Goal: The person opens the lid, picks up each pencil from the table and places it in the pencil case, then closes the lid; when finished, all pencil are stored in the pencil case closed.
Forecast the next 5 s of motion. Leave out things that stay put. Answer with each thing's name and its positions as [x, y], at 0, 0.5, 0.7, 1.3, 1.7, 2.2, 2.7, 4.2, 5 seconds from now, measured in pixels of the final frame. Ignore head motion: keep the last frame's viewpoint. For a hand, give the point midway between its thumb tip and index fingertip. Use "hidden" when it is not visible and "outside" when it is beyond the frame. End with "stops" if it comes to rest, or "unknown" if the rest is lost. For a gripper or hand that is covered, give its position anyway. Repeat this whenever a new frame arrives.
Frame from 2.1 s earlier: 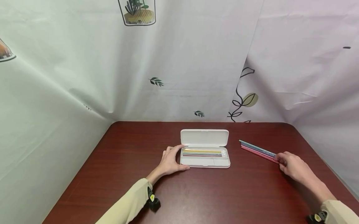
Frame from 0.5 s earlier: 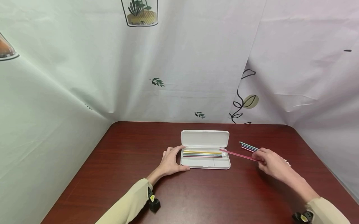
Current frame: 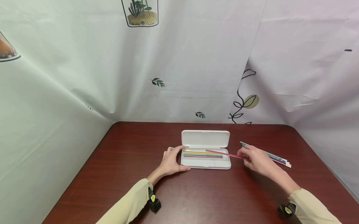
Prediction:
red-pink pencil: [227, 154] [213, 153] [208, 154] [204, 154] stops
right hand: [241, 160] [228, 158] [224, 158] [218, 158] [216, 159] [233, 155] [268, 161] [279, 165] [275, 163]

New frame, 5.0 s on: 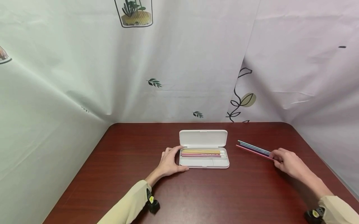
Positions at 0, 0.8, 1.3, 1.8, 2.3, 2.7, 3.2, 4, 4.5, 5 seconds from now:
pink striped pencil: [259, 154] [245, 154] [230, 153] [213, 153] [204, 154] stops
right hand: [274, 162] [259, 160] [244, 158] [228, 157] [219, 156] [216, 157] [214, 159] [245, 154] [272, 160] [274, 161]

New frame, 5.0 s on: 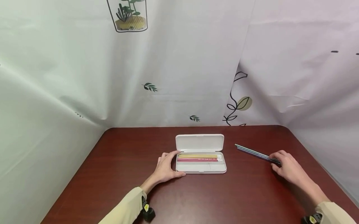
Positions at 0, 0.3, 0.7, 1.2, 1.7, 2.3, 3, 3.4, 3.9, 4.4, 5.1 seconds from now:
dark blue striped pencil: [261, 157] [261, 157] [261, 157] [260, 157] [255, 157] [240, 159] [216, 158] [207, 158] [200, 158] stops
right hand: [272, 165] [273, 165] [274, 165] [274, 165] [270, 165] [256, 165] [231, 162] [222, 160] [214, 161] stops

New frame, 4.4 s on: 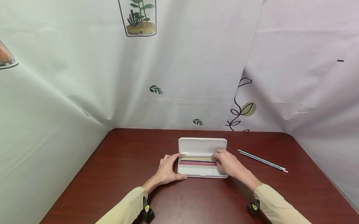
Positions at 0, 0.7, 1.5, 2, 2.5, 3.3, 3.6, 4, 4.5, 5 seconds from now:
dark blue striped pencil: [263, 162] [263, 162] [263, 162] [263, 162] [263, 162] [263, 161] [263, 160] [263, 160] [256, 160] [240, 161]
right hand: [214, 164] [215, 163] [268, 166] [279, 170] [280, 171] [278, 171] [279, 171] [279, 171] [273, 170] [258, 169]

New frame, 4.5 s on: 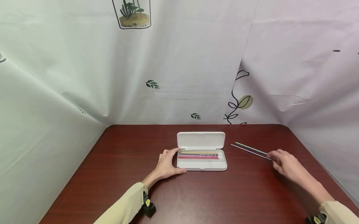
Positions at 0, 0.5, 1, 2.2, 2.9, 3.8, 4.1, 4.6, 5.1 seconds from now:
dark blue striped pencil: [255, 153] [238, 154] [223, 154] [202, 154] stops
right hand: [271, 162] [256, 161] [238, 158] [216, 156] [214, 155] [261, 154] [271, 155] stops

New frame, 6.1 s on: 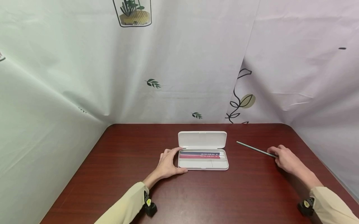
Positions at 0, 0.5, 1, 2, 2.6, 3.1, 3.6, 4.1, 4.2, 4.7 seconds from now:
green striped pencil: [260, 151] [259, 151] [253, 154] [233, 155] [219, 154] [211, 153] [205, 153] [202, 153] stops
right hand: [273, 157] [273, 158] [269, 160] [249, 159] [236, 157] [228, 156] [222, 156] [218, 156] stops

